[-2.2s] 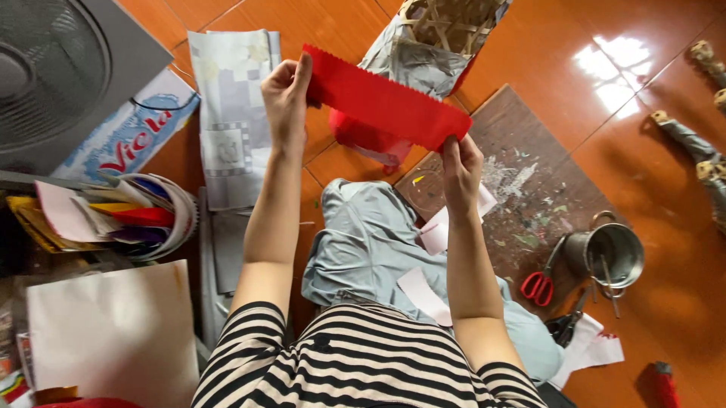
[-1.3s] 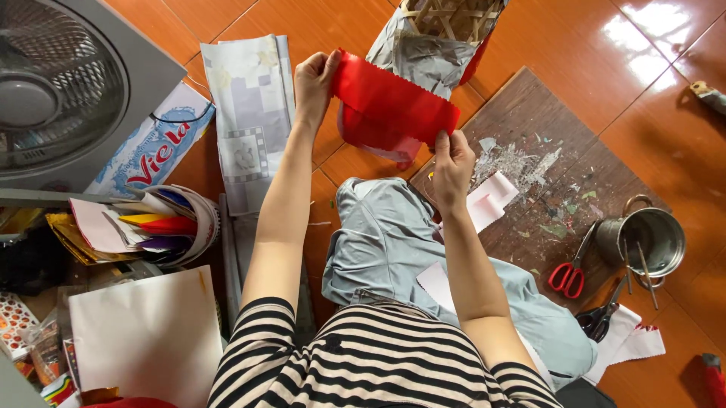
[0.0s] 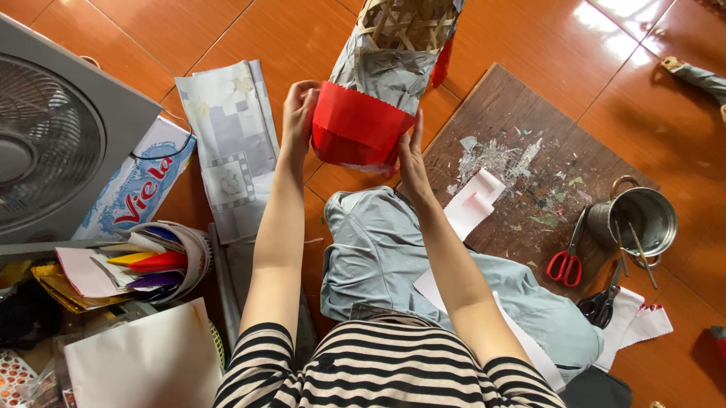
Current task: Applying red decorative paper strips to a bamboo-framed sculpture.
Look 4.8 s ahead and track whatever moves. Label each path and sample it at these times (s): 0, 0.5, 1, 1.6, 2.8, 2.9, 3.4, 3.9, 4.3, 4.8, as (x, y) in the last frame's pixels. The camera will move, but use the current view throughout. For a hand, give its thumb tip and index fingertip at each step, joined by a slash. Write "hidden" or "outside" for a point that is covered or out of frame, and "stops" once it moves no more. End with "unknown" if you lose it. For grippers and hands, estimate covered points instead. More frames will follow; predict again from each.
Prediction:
red paper strip with zigzag edges and white back: (362, 118) (353, 115) (350, 102) (347, 116) stops
red paper strip with zigzag edges and white back: (468, 209) (468, 209) (468, 209) (453, 217) (514, 184) (489, 170) (435, 206) (428, 203) (436, 195) (438, 209)
thin glue applicator stick: (622, 248) (622, 248) (622, 248) (622, 248) (623, 248) (619, 245) (472, 205) (442, 217) (440, 244) (466, 196)
left hand: (316, 89)/(322, 88) (305, 101)/(323, 87) (291, 85)/(310, 77) (419, 228)/(420, 214) (478, 198)/(487, 176) (458, 196)/(461, 176) (426, 228)/(422, 218) (418, 228)/(425, 227) (420, 219)/(427, 221) (424, 229)/(433, 231)
right hand: (405, 134)/(417, 113) (390, 138)/(403, 109) (387, 135)/(406, 102) (459, 259)/(455, 250) (572, 264)/(560, 260) (572, 265)/(558, 262) (472, 238)/(470, 225) (454, 256)/(448, 243) (450, 289)/(447, 276) (462, 231)/(457, 215)

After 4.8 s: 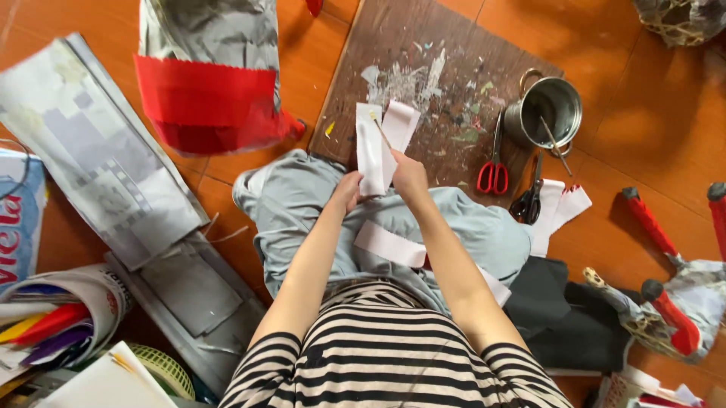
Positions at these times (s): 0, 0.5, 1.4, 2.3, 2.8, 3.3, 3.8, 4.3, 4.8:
red paper strip with zigzag edges and white back: (370, 147) (375, 141) (362, 147) (382, 205) (378, 210) (254, 172) (162, 47) (193, 36) (195, 38)
thin glue applicator stick: (383, 134) (400, 125) (570, 140) stops
left hand: (364, 172)/(374, 170) (367, 167)/(377, 164) (354, 154)/(366, 150) (370, 180)/(371, 150) (351, 190)/(356, 181) (189, 170)/(183, 164) outside/(82, 21) outside/(141, 35) (139, 9)/(154, 26)
right hand: (399, 165)/(390, 150) (401, 153)/(396, 140) (543, 141)/(532, 129) (400, 184)/(404, 180) (381, 194)/(384, 174) (363, 138)/(355, 132) (293, 45)/(280, 58) (286, 60)/(279, 63) (274, 66)/(283, 46)

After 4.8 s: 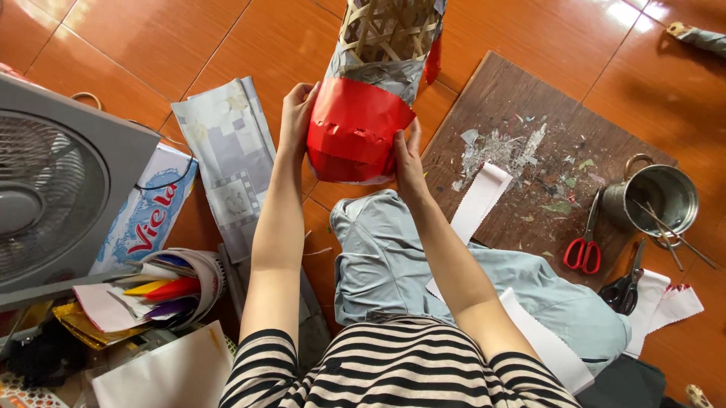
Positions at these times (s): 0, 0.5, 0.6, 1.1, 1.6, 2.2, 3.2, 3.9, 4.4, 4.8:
red paper strip with zigzag edges and white back: (363, 108) (358, 100) (356, 98) (348, 102) (307, 113) stops
red paper strip with zigzag edges and white back: (480, 202) (480, 202) (480, 202) (480, 202) (480, 202) (459, 191) (463, 193) (444, 203) (442, 214) (442, 209)
thin glue applicator stick: (676, 235) (676, 235) (676, 235) (676, 235) (676, 235) (676, 235) (596, 203) (532, 256) (464, 219) (455, 197)
left hand: (319, 83)/(322, 93) (295, 86)/(301, 79) (292, 90)/(305, 77) (301, 100)/(317, 91) (254, 145)/(262, 140) (424, 213)/(417, 204) (429, 210)/(424, 201) (415, 220)/(418, 210) (417, 237)/(423, 225) (430, 232)/(431, 229)
right hand: (401, 130)/(409, 116) (403, 123)/(422, 101) (397, 127)/(415, 99) (383, 132)/(397, 102) (418, 172)/(435, 148) (533, 192)/(531, 186) (575, 225)/(560, 226) (542, 241)/(528, 233) (477, 241)/(476, 233) (469, 228)/(466, 219)

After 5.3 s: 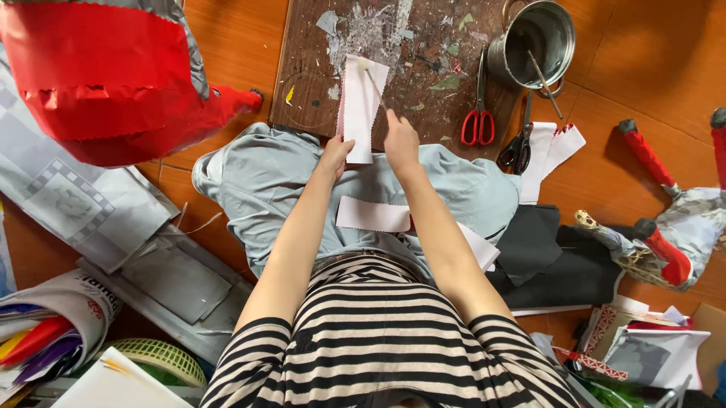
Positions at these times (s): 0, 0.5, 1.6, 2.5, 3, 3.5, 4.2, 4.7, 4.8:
red paper strip with zigzag edges and white back: (361, 109) (365, 109) (406, 115) outside outside outside outside outside outside
red paper strip with zigzag edges and white back: hidden hidden (358, 88) (358, 88) (358, 88) (358, 88) (358, 88) (342, 84) (342, 92)
thin glue applicator stick: (375, 88) (399, 173) (521, 67) stops
left hand: (355, 140)/(358, 134) (357, 130)/(371, 129) (375, 99)/(378, 91) outside outside outside outside (265, 82)/(264, 69) (320, 109)/(314, 97)
right hand: (394, 130)/(389, 111) (420, 208)/(415, 197) (416, 117)/(419, 110) outside outside outside outside (329, 101)/(328, 81) (362, 102)/(357, 90)

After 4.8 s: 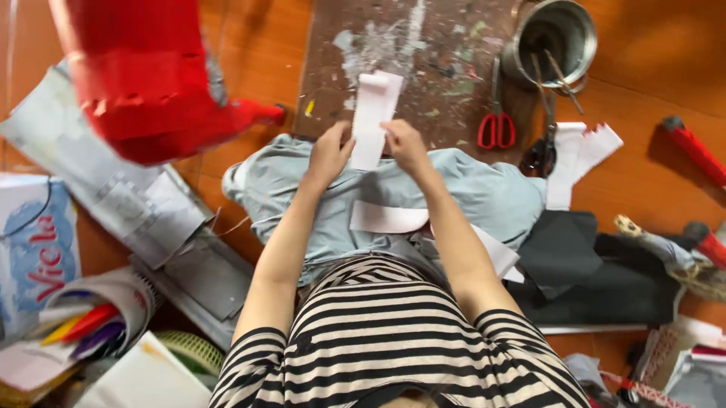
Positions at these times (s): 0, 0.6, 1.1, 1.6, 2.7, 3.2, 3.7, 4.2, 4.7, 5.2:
red paper strip with zigzag edges and white back: (372, 119) (363, 123) (362, 118) (367, 124) (362, 116) (370, 116) (371, 115) (374, 118) (369, 108) (380, 141)
thin glue applicator stick: (541, 86) (539, 70) (521, 74) (374, 120) (400, 179) (406, 147) (386, 104) (384, 106) (553, 58) (557, 61)
left hand: (351, 141)/(345, 131) (363, 154)/(353, 143) (363, 146)/(356, 147) (363, 152)/(362, 145) (356, 150)/(368, 146) (366, 155)/(379, 154) (368, 158)/(380, 154) (371, 160)/(382, 157) (364, 141)/(379, 139) (371, 145)/(358, 124)
right hand: (389, 131)/(384, 120) (536, 113)/(544, 95) (515, 113)/(497, 117) (400, 142)/(393, 130) (425, 203)/(417, 194) (433, 178)/(422, 166) (412, 131)/(404, 121) (412, 131)/(403, 121) (546, 98)/(556, 77) (397, 153)/(393, 146)

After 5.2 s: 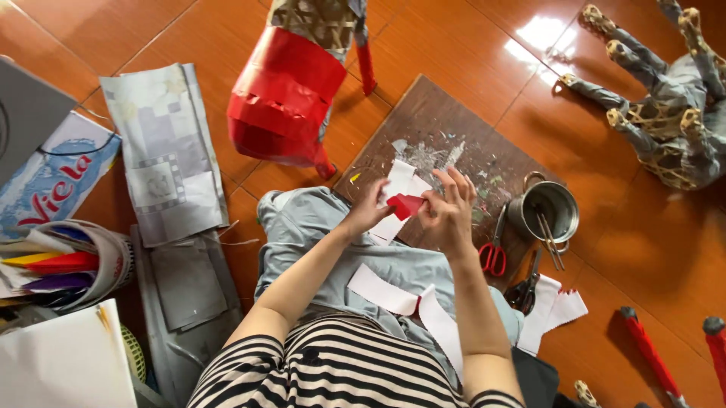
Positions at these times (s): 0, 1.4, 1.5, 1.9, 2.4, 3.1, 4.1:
red paper strip with zigzag edges and white back: (404, 205) (306, 14) (304, 14) (304, 17) (305, 13) outside outside
red paper strip with zigzag edges and white back: (397, 181) (397, 181) (397, 181) (397, 181) (397, 181) (382, 159) (361, 166)
thin glue applicator stick: (547, 238) (547, 238) (547, 238) (547, 238) (547, 238) (547, 238) (504, 186)
left hand: (398, 203)/(395, 186) outside/(281, 13) outside/(282, 13) (277, 1)/(284, 6) outside/(282, 0) (356, 137)/(360, 128) (361, 181)/(358, 178)
right hand: (425, 205)/(424, 199) (353, 44)/(343, 45) (351, 42)/(341, 41) (347, 42)/(325, 41) (342, 50)/(353, 34) (368, 172)/(382, 161) (497, 205)/(503, 201)

